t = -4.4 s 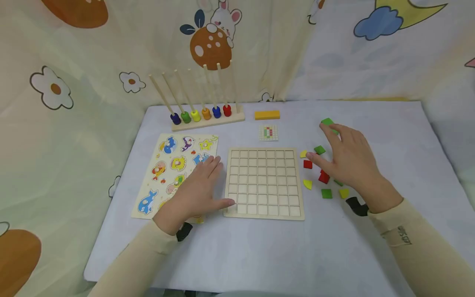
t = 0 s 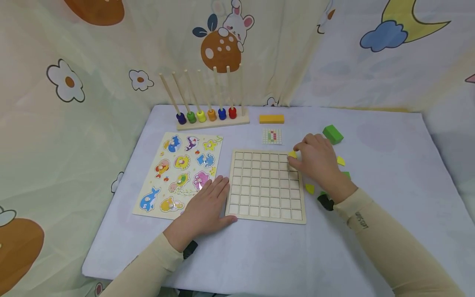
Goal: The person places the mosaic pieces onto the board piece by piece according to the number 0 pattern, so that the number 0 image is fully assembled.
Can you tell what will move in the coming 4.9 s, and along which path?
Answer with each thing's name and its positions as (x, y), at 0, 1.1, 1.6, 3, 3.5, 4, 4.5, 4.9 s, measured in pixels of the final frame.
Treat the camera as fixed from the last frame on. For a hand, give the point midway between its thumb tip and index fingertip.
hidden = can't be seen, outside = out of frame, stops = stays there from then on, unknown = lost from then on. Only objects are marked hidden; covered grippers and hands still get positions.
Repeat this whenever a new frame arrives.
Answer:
yellow quarter-circle mosaic piece: (292, 154) (270, 157) (260, 159) (256, 163) stops
right hand: (296, 156) (271, 159) (261, 161) (258, 165) (258, 165) (259, 165) (270, 149) (283, 143)

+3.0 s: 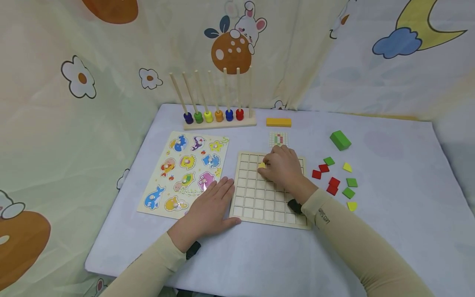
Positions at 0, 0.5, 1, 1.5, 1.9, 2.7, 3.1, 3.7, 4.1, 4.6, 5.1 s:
right hand: (264, 168) (264, 168) (265, 168) (278, 152) (291, 146) (319, 143) (327, 148) (334, 154) (344, 158) (352, 165) (353, 168)

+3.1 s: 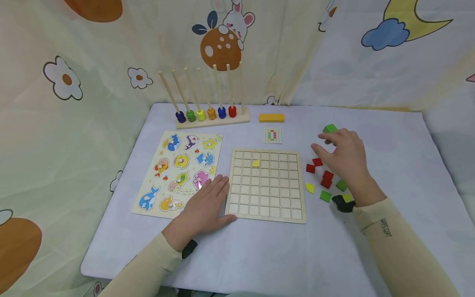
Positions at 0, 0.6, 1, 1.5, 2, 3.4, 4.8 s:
yellow quarter-circle mosaic piece: (340, 160) (340, 160) (340, 160) (340, 160) (341, 159) (341, 156) (307, 151)
right hand: (319, 142) (327, 148) (337, 152) (345, 158) (346, 161) (342, 159) (307, 153)

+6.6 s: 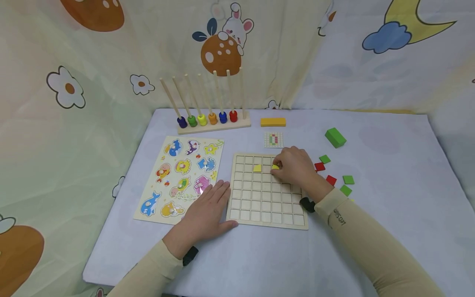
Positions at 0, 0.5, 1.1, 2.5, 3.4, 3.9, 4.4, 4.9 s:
right hand: (274, 170) (273, 170) (275, 170) (313, 144) (319, 162) (316, 172) stops

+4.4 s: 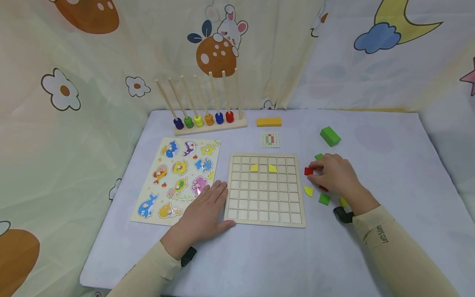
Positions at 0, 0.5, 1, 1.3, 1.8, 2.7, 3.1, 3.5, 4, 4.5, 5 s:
red square mosaic piece: (308, 171) (308, 171) (308, 169) (304, 164) (286, 161) (264, 164) (263, 165) stops
right hand: (313, 173) (313, 174) (312, 171) (308, 167) (289, 164) (266, 167) (265, 168) (265, 169) (264, 170) (267, 165) (276, 160)

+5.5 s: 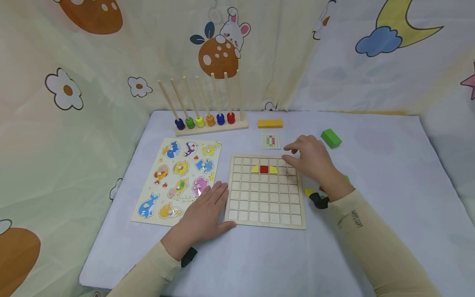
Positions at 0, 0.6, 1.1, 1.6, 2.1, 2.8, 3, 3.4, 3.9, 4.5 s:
red square mosaic piece: (316, 167) (316, 167) (316, 167) (316, 167) (316, 166) (316, 166) (316, 166) (314, 166) (310, 164) (299, 161)
right hand: (287, 154) (303, 153) (313, 155) (319, 161) (321, 167) (320, 168) (320, 169) (319, 168) (313, 166) (302, 164)

